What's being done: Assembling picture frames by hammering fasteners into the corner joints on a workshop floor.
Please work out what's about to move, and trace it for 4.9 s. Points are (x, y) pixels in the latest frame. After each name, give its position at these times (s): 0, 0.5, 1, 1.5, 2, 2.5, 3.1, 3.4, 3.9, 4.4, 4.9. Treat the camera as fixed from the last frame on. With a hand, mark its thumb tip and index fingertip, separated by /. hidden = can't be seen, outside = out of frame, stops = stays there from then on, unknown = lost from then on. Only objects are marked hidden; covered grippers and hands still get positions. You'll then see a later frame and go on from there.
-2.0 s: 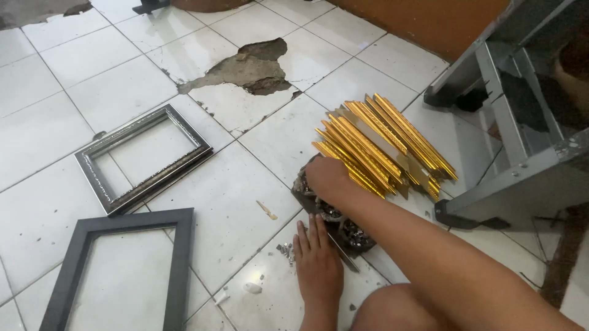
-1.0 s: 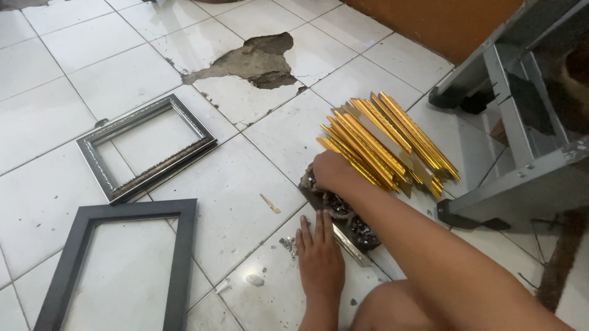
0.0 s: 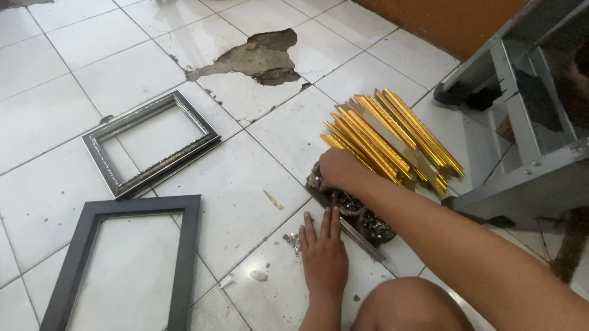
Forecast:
black picture frame: (129, 267) (129, 267) (129, 267) (129, 267) (129, 267) (129, 267) (129, 267) (129, 267) (129, 267) (129, 267) (116, 265)
small white glue bottle: (227, 280) (227, 280) (227, 280) (227, 280) (239, 278) (252, 269) (260, 234) (263, 228) stops
left hand: (337, 240)/(335, 209) (337, 240)/(336, 209) (299, 237)/(262, 229) (331, 228)/(304, 207) (282, 288)/(255, 264) (263, 266)/(242, 255) (264, 237)/(262, 222) (265, 237)/(259, 219) outside outside outside/(159, 327)
right hand: (321, 189)/(331, 174) (325, 185)/(337, 179) (325, 184)/(336, 172) (324, 185)/(339, 182) (323, 177)/(330, 172) (290, 261)/(294, 261) (296, 266)/(291, 254) (293, 267)/(293, 260) outside/(242, 325) outside/(166, 327) (156, 319)/(151, 311)

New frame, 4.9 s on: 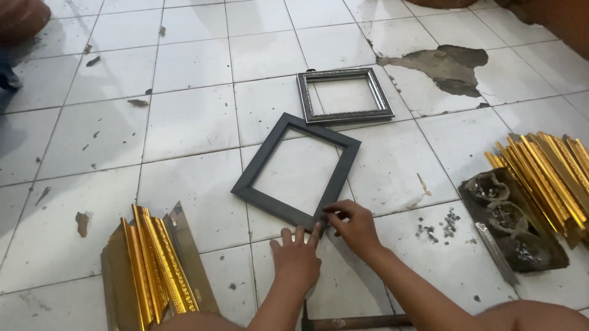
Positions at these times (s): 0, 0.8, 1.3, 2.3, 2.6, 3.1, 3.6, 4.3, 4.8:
small hammer with wooden handle: (354, 323) (354, 323) (354, 323) (350, 257) (344, 232) (333, 232) stops
left hand: (319, 258)/(317, 224) (323, 254)/(313, 225) (321, 259)/(312, 231) (318, 245)/(291, 227) (333, 256)/(312, 232) (325, 252)/(308, 224) (327, 255)/(310, 224) stops
right hand: (328, 216)/(324, 209) (313, 217)/(310, 192) (321, 216)/(322, 195) (355, 282)/(353, 269) (347, 257)/(346, 224) (342, 254)/(324, 221) (345, 259)/(319, 225) (336, 255)/(320, 223) (337, 253)/(318, 216)

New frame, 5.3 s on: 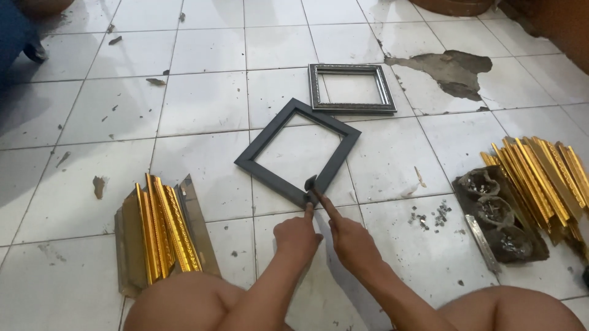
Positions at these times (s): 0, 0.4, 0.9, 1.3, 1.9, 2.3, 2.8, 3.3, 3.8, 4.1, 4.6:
small hammer with wooden handle: (330, 210) (332, 216) (332, 214) (332, 219) (332, 209) (331, 214) (332, 209) (332, 208) (330, 217) (352, 231) (344, 267)
right hand: (332, 225)/(321, 192) (337, 229)/(322, 198) (334, 228)/(322, 195) (334, 228)/(322, 196) (333, 223)/(322, 189) (335, 229)/(321, 195) (334, 223)/(324, 191) (333, 224)/(326, 191) (333, 230)/(321, 198) (349, 229)/(349, 249) (332, 261)/(361, 271)

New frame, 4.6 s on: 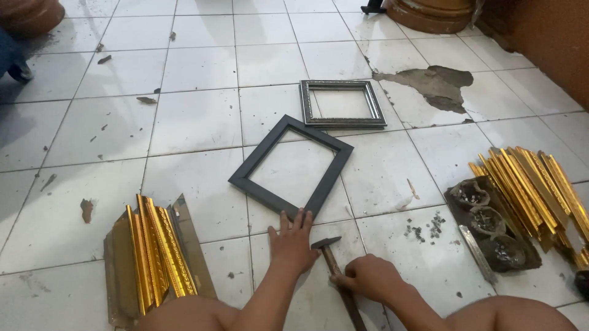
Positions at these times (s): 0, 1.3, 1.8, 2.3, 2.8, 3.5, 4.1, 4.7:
black picture frame: (292, 167) (284, 178) (277, 171) stops
right hand: (330, 278)/(360, 288) (414, 244)/(411, 233) (391, 230)/(389, 231) (316, 210)/(316, 204) (311, 208)/(308, 207) (311, 210)/(308, 203) (312, 192)/(308, 189) (330, 201)/(328, 200)

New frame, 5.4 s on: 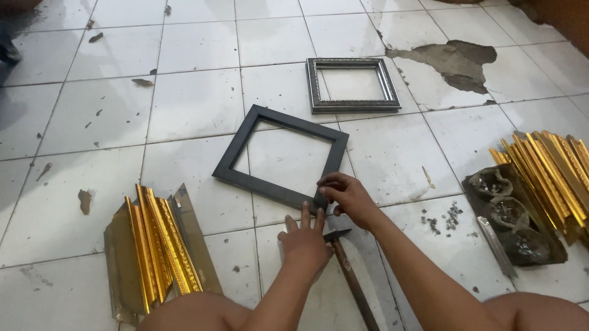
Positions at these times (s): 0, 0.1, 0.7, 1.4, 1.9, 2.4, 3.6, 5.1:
small hammer with wooden handle: (350, 275) (350, 275) (350, 275) (350, 275) (350, 275) (368, 260) (349, 221) (347, 226)
left hand: (331, 249)/(319, 213) (332, 249)/(319, 213) (333, 251)/(320, 214) (333, 252)/(320, 214) (333, 251)/(320, 214) (332, 235)/(321, 209) (321, 242)/(321, 212) (325, 243)/(322, 211)
right hand: (321, 190)/(319, 183) (318, 198)/(315, 191) (324, 202)/(316, 174) (323, 204)/(317, 170) (340, 217)/(341, 209) (356, 254)/(351, 249) (348, 238)/(340, 200) (345, 243)/(336, 206)

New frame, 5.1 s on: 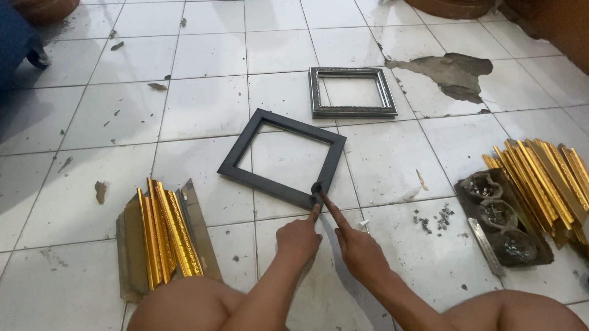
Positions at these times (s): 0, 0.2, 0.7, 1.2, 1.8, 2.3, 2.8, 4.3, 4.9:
left hand: (319, 234)/(317, 206) (319, 233)/(318, 206) (304, 213)/(304, 193) (309, 208)/(312, 192) stops

